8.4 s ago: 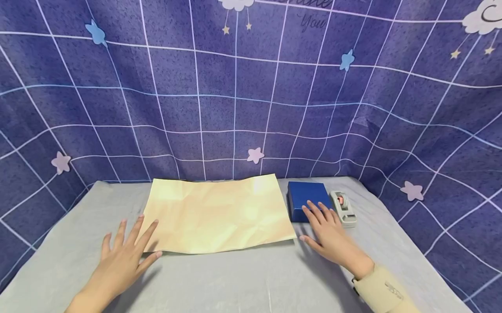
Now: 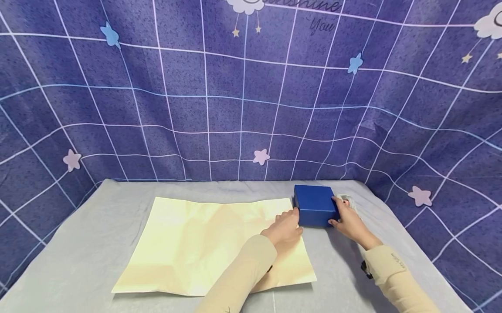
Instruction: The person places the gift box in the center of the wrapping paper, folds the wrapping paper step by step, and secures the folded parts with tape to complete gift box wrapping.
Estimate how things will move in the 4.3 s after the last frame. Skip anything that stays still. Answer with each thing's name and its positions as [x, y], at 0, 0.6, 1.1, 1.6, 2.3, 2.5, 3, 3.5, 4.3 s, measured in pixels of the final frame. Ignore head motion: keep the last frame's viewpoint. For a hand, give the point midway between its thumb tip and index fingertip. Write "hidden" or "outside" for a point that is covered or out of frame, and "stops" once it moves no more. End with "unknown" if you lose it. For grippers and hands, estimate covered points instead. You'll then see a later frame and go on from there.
blue gift box: [316, 205] [318, 199] [306, 201] [287, 213] [262, 223] [255, 225] [238, 228] [224, 231] [219, 232]
left hand: [294, 219] [294, 211] [280, 214] [262, 229] [236, 242] [228, 243] [212, 247] [197, 250] [187, 257]
right hand: [326, 208] [328, 202] [316, 205] [297, 216] [273, 225] [267, 227] [255, 232] [244, 237] [245, 243]

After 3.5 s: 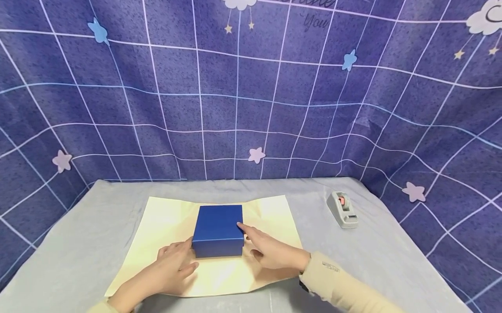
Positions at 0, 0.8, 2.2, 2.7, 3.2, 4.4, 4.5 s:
cream and pale green wrapping paper: [217, 245] [217, 245] [242, 240] [248, 238] stops
blue gift box: [219, 230] [214, 232] [244, 225] [251, 223] stops
left hand: [192, 251] [182, 258] [212, 259] [218, 256] [219, 254] [225, 216] [227, 216]
right hand: [240, 237] [241, 242] [275, 241] [281, 240] [273, 242] [314, 220] [317, 221]

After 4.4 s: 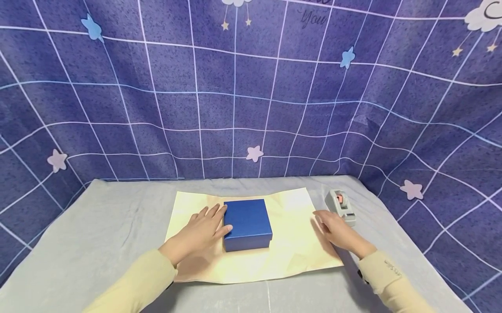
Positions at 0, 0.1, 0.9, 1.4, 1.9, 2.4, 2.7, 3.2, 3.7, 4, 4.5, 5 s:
cream and pale green wrapping paper: [246, 238] [246, 238] [247, 238] [245, 238] [243, 238] [237, 238] stops

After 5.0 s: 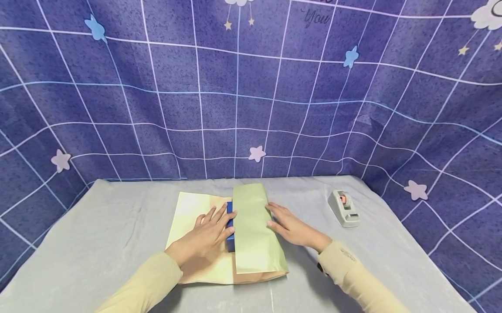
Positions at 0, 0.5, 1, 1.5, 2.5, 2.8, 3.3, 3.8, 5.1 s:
right hand: [262, 214] [271, 232] [267, 250] [269, 251] [265, 252] [266, 240] [264, 215] [258, 209] [251, 213]

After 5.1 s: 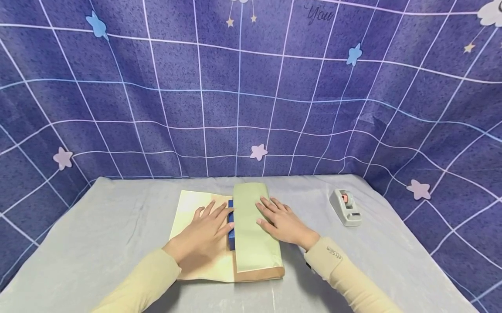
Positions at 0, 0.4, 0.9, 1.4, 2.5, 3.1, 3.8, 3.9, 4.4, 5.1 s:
cream and pale green wrapping paper: [238, 236] [237, 235] [237, 236] [238, 236] [242, 232] [248, 233] stops
left hand: [227, 216] [198, 211] [164, 219] [170, 227] [198, 217] [216, 212] unknown

